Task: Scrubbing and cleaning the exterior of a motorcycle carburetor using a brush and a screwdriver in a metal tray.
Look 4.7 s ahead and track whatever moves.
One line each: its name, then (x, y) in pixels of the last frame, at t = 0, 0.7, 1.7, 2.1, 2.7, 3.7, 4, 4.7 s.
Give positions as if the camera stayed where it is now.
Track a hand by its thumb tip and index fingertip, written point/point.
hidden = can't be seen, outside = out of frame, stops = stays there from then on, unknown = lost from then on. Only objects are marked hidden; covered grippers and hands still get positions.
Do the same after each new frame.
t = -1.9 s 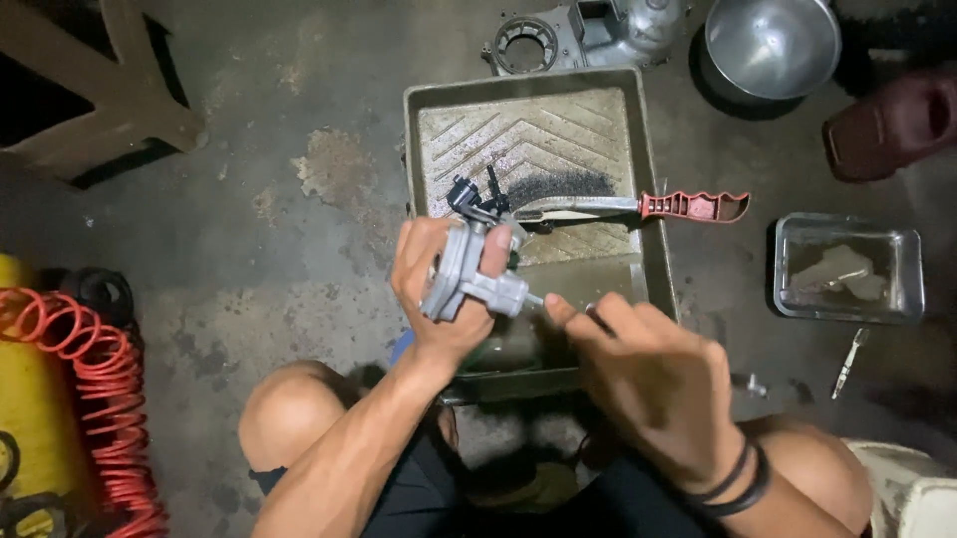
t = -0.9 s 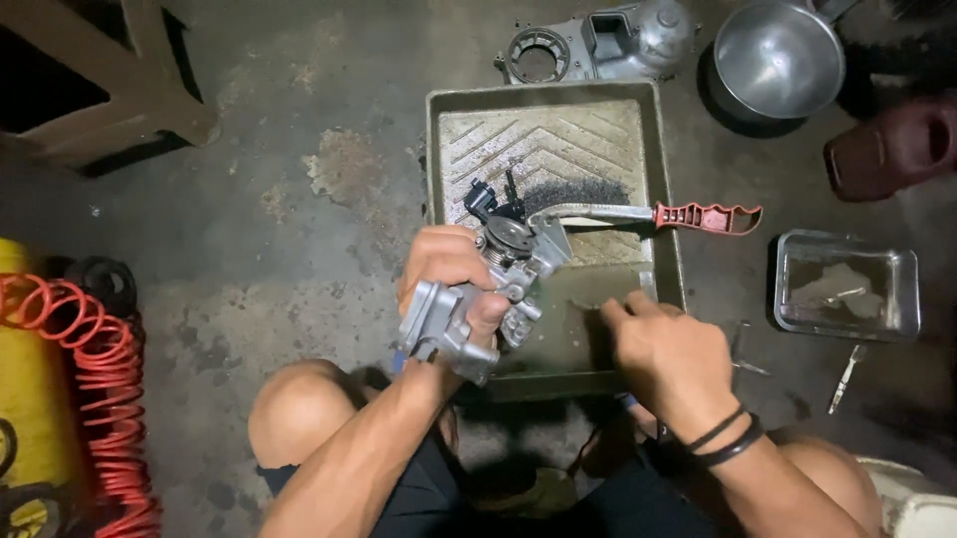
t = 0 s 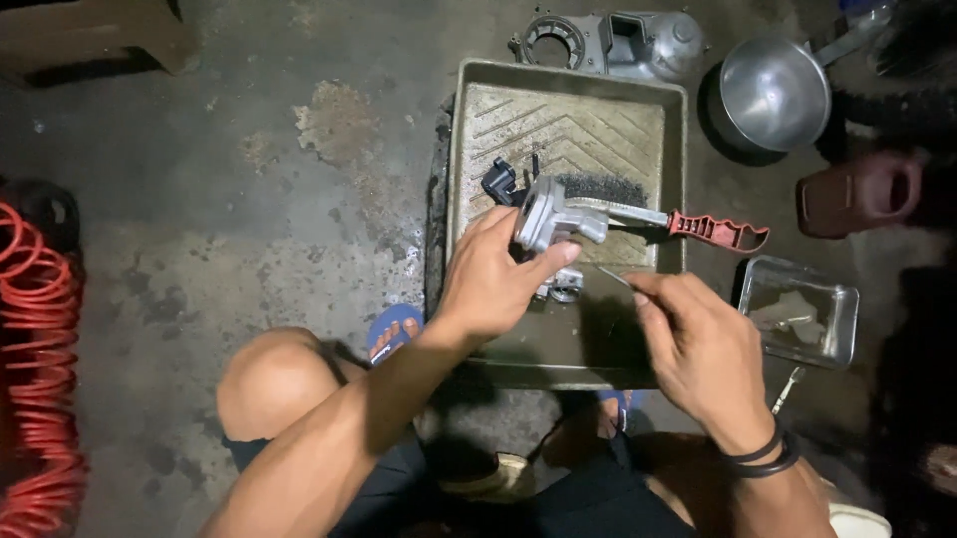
silver metal carburetor body: (553, 232) (529, 239) (527, 238) (527, 237) (537, 227) (533, 268) stops
metal T-handle screwdriver: (688, 308) (703, 312) (712, 317) (712, 290) (690, 269) (704, 291) (702, 291) (655, 301)
left hand: (571, 245)/(542, 250) (540, 213)/(539, 224) (548, 205)/(541, 200) (550, 200)/(537, 211) (565, 200)/(538, 219) (552, 223)/(514, 257) (555, 224)/(514, 254) (554, 228)/(524, 261)
right hand: (646, 299)/(631, 283) (671, 310)/(646, 296) (609, 309)/(621, 279) (677, 268)/(614, 266) (608, 264)/(602, 262) (647, 295)/(610, 292) (625, 303)/(603, 295) (605, 315)/(587, 305)

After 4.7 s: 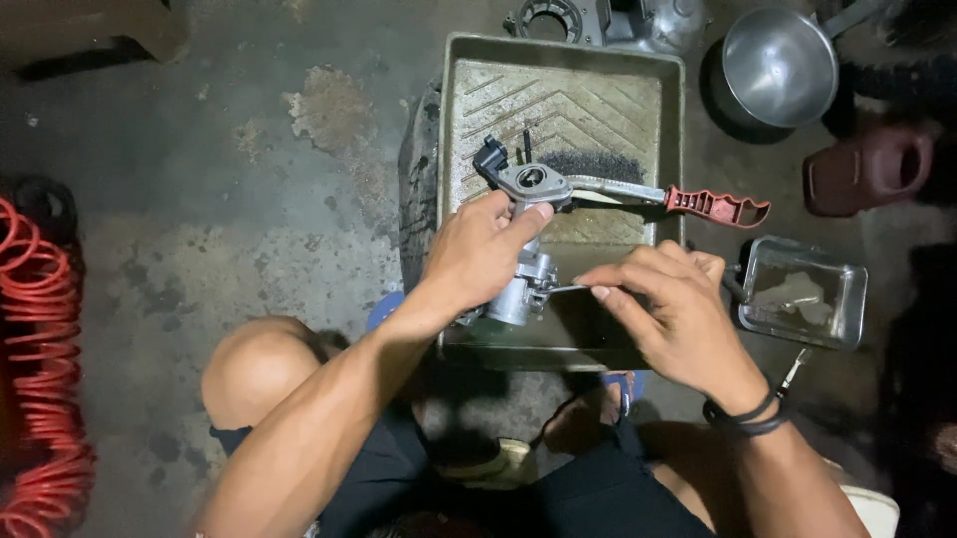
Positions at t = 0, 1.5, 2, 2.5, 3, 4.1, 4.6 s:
metal T-handle screwdriver: (650, 279) (722, 300) (706, 292) (663, 290) (671, 293) (681, 340) (681, 336)
left hand: (546, 207)/(515, 241) (547, 220)/(511, 251) (546, 218)/(512, 251) (547, 221)/(524, 247) (536, 216)/(532, 252) (517, 270)/(519, 255) (518, 261)/(514, 247)
right hand: (599, 295)/(581, 286) (602, 346)/(604, 283) (612, 299)/(602, 300) (600, 305)/(582, 299) (619, 315)/(599, 315) (632, 324)/(613, 304) (628, 319)/(609, 294)

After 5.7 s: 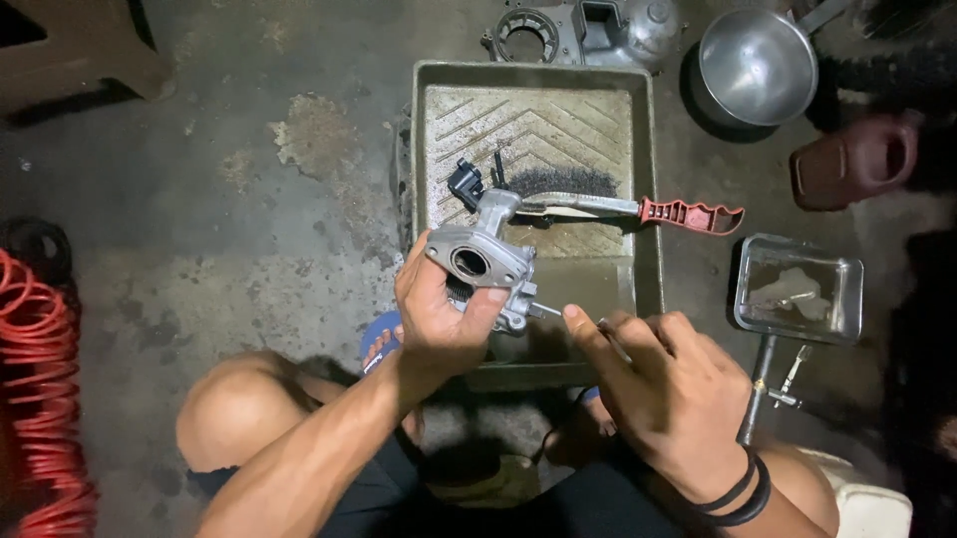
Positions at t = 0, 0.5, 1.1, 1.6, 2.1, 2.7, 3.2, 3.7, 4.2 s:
silver metal carburetor body: (487, 260) (489, 269) (468, 224) (479, 254) (496, 268) (512, 276) (513, 278) stops
metal T-handle screwdriver: (658, 353) (660, 350) (644, 341) (631, 331) (688, 308) (690, 310) (682, 314) stops
left hand: (492, 280)/(489, 261) (493, 289)/(483, 278) (473, 241)/(470, 227) (470, 212)/(480, 228) (495, 222)/(475, 259) (518, 240)/(490, 271) (519, 237)/(490, 268) (522, 240)/(501, 265) (523, 239)/(503, 253)
right hand: (615, 339)/(573, 308) (605, 336)/(580, 314) (581, 363)/(570, 337) (583, 333)/(574, 326) (608, 310)/(596, 296) (615, 326)/(582, 298) (608, 326)/(582, 308) (593, 323)/(585, 312) (592, 322)/(584, 312)

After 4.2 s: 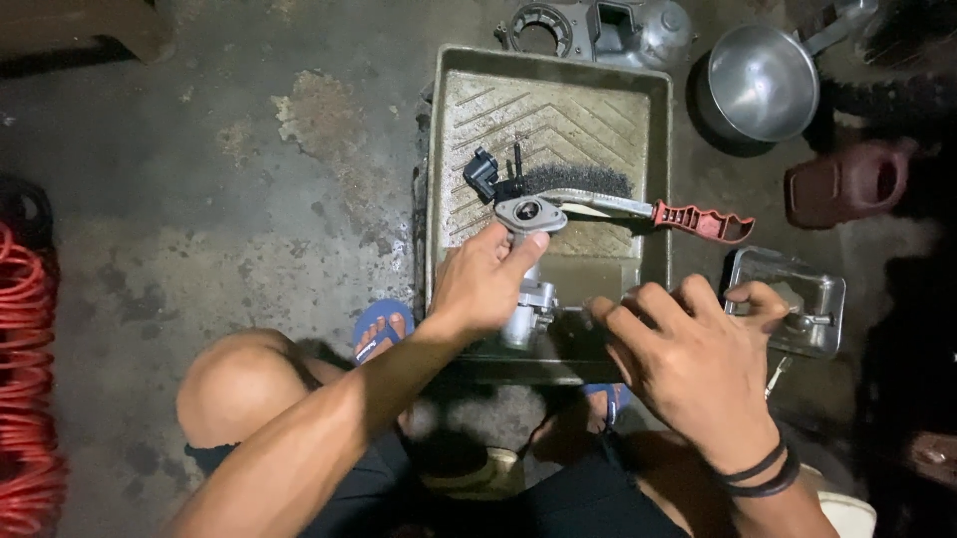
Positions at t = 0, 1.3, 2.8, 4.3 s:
metal T-handle screwdriver: (697, 314) (686, 305) (681, 304) (726, 289)
left hand: (542, 234)/(517, 247) (531, 236)/(521, 265) (503, 227)/(532, 249) (524, 236)/(531, 246)
right hand: (607, 321)/(599, 310) (627, 317)/(622, 309) (647, 302)/(608, 269) (644, 300)/(609, 293)

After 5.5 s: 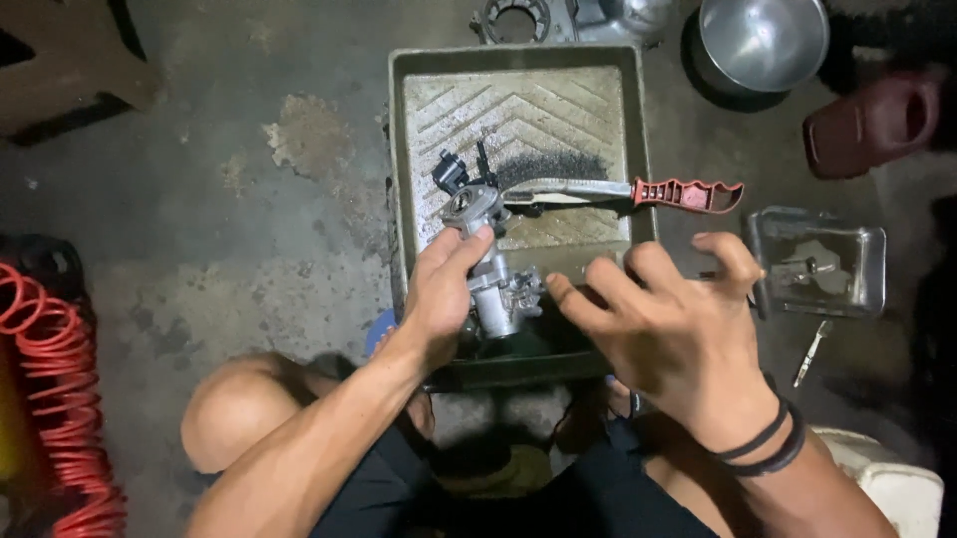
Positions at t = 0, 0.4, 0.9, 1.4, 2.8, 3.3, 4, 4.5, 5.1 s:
silver metal carburetor body: (490, 267) (493, 266) (492, 269) (491, 263) (477, 253) (454, 262) (444, 262) (421, 259) (406, 258)
metal T-handle screwdriver: (691, 278) (689, 268) (688, 274) (692, 265) (692, 284) (661, 319) (627, 317) (590, 300) (626, 320)
left hand: (487, 229)/(496, 241) (492, 231)/(490, 256) (493, 233)/(498, 248) (490, 229)/(489, 245) (466, 227)/(475, 211) (430, 216)/(447, 225) (386, 236)/(441, 250) (351, 235)/(392, 228) (348, 224)/(386, 224)
right hand: (604, 264)/(567, 280) (606, 269)/(567, 275) (607, 265)/(566, 280) (564, 264)/(589, 292) (563, 261)/(587, 300) (622, 316)/(558, 291) (557, 297)/(526, 279) (544, 279)/(502, 259) (599, 338)/(562, 301)

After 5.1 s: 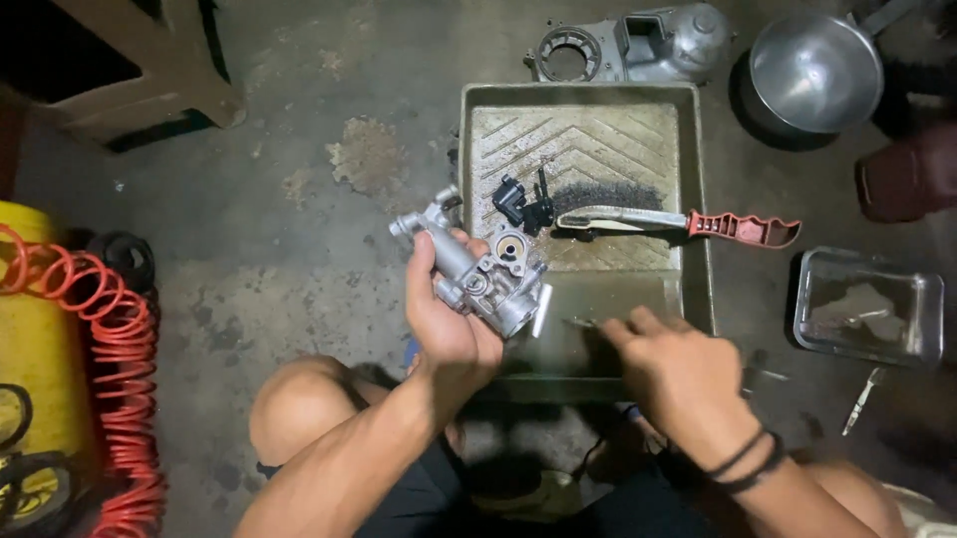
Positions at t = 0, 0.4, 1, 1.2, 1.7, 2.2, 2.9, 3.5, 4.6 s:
silver metal carburetor body: (473, 272) (499, 275) (533, 286) (531, 287) (515, 270) (516, 274) (498, 294) (485, 298) (481, 290)
metal T-handle screwdriver: (676, 348) (678, 341) (694, 346) (686, 352) (669, 356) (676, 377) (688, 370) (663, 354) (655, 360)
left hand: (423, 238)/(457, 240) (472, 241)/(485, 243) (542, 250)/(531, 245) (540, 249)/(531, 235) (513, 269)/(504, 255) (513, 272)/(504, 266) (506, 289)/(493, 269) (452, 279)/(482, 263) (446, 259)/(470, 248)
right hand: (647, 364)/(610, 325) (637, 357)/(605, 330) (639, 331)/(585, 309) (617, 347)/(579, 319) (620, 335)/(583, 310) (595, 339)/(598, 321) (609, 335)/(598, 306) (609, 337)/(577, 321) (611, 371)/(583, 349)

